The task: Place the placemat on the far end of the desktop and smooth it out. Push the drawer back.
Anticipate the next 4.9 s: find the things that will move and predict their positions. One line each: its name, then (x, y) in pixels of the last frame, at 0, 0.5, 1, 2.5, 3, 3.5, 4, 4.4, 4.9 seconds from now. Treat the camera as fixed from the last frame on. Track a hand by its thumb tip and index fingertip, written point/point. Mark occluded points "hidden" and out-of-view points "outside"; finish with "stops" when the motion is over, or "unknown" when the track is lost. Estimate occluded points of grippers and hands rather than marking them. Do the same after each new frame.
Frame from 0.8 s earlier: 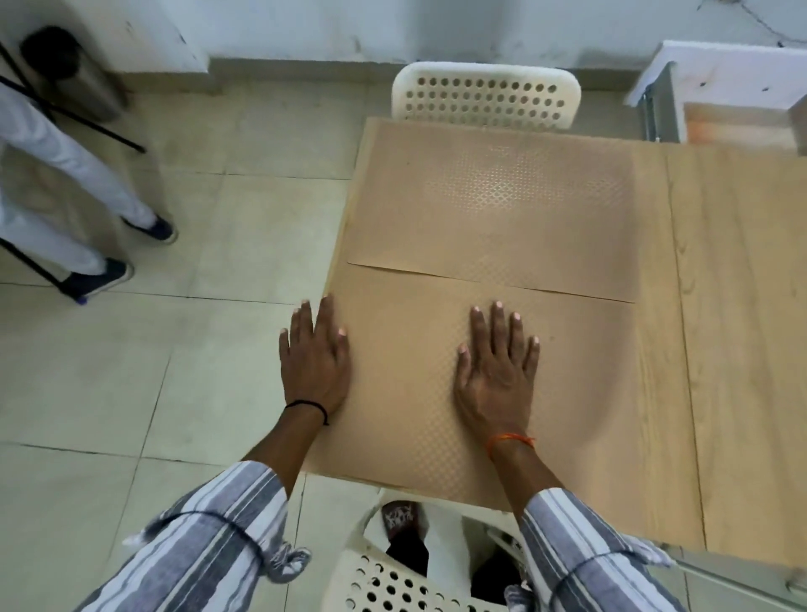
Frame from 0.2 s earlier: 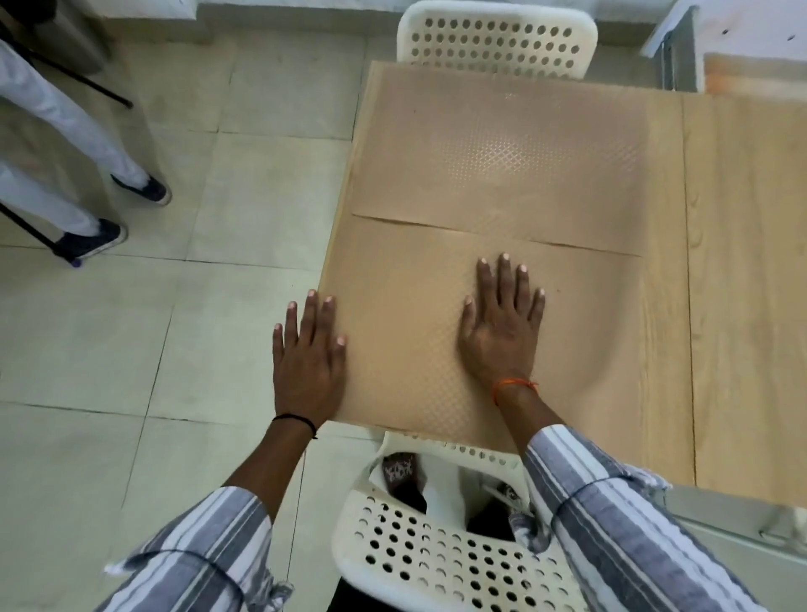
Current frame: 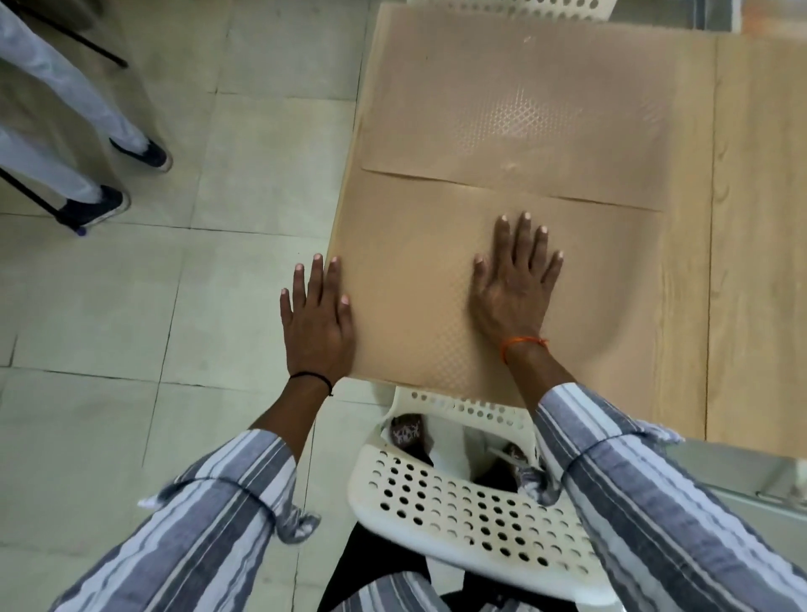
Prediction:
left hand: (339, 300)/(330, 261) (338, 300)/(331, 261) (346, 311)/(382, 283) (317, 511)/(316, 400) unknown
right hand: (483, 262)/(510, 223) (458, 351)/(484, 307) (496, 365)/(540, 324) outside/(771, 517) unknown

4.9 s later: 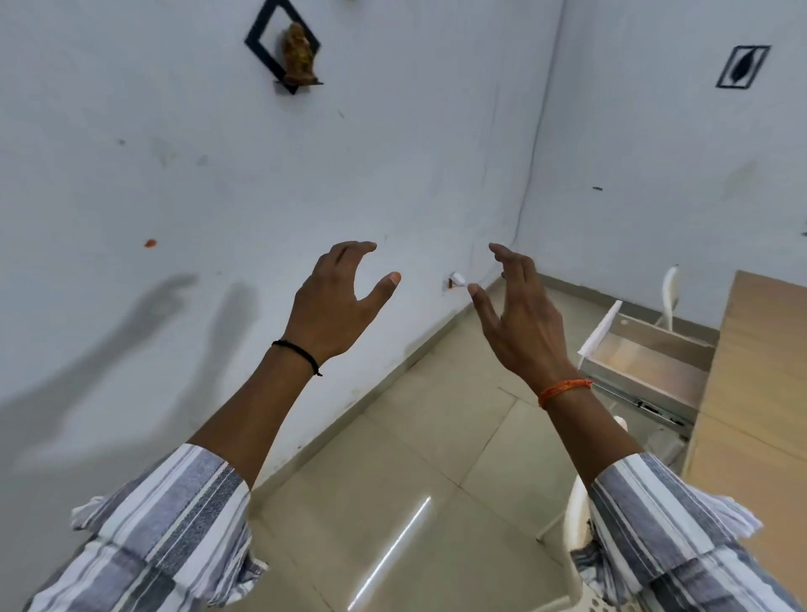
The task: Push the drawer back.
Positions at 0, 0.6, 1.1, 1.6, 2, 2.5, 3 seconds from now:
left hand: (392, 272)/(375, 245) (500, 196)/(496, 191) (579, 175)/(581, 175) (634, 186)/(645, 191) (648, 239)/(653, 246) (610, 292)/(607, 302) (632, 298)/(625, 312)
right hand: (474, 284)/(495, 246) (554, 213)/(566, 201) (614, 196)/(627, 184) (656, 209)/(675, 201) (651, 258)/(669, 256) (586, 313)/(586, 319) (610, 335)/(604, 348)

